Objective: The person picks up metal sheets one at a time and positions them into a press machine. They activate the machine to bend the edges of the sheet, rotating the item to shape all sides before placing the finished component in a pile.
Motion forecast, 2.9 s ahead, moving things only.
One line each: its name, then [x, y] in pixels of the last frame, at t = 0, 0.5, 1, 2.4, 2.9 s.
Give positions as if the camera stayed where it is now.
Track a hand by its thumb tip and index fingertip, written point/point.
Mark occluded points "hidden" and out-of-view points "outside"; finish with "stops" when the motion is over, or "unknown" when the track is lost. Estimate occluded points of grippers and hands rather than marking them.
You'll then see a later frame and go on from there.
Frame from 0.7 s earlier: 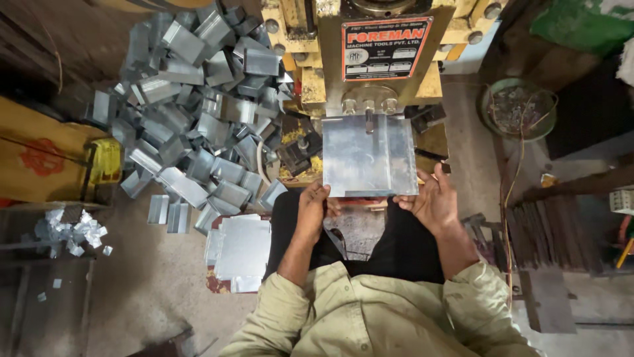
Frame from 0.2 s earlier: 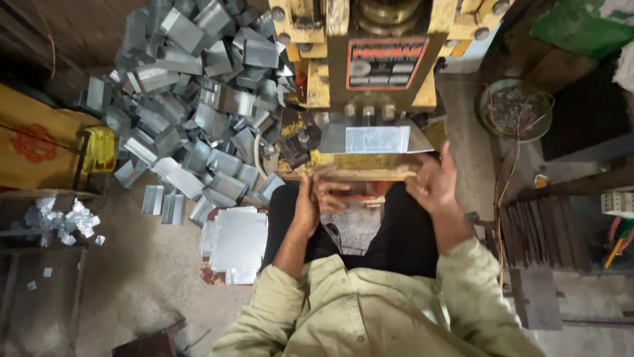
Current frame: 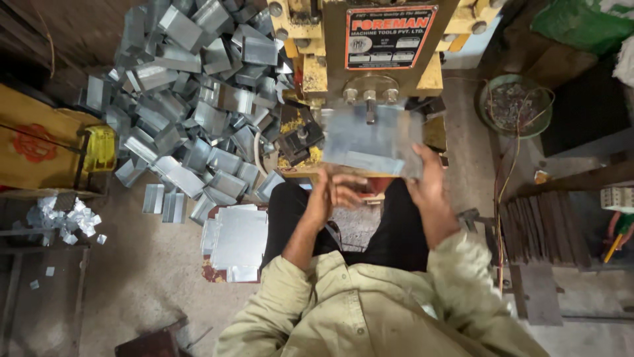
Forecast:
silver metal sheet: [371, 142] [370, 141] [366, 141] [366, 132] [365, 127]
left hand: [322, 169]/[357, 172] [341, 174]/[338, 160] [339, 179]/[338, 170] [343, 168]/[321, 142] [336, 156]/[321, 134]
right hand: [421, 147]/[414, 146] [381, 174]/[367, 185] [375, 174]/[365, 187] [377, 163]/[406, 138] [379, 154]/[404, 128]

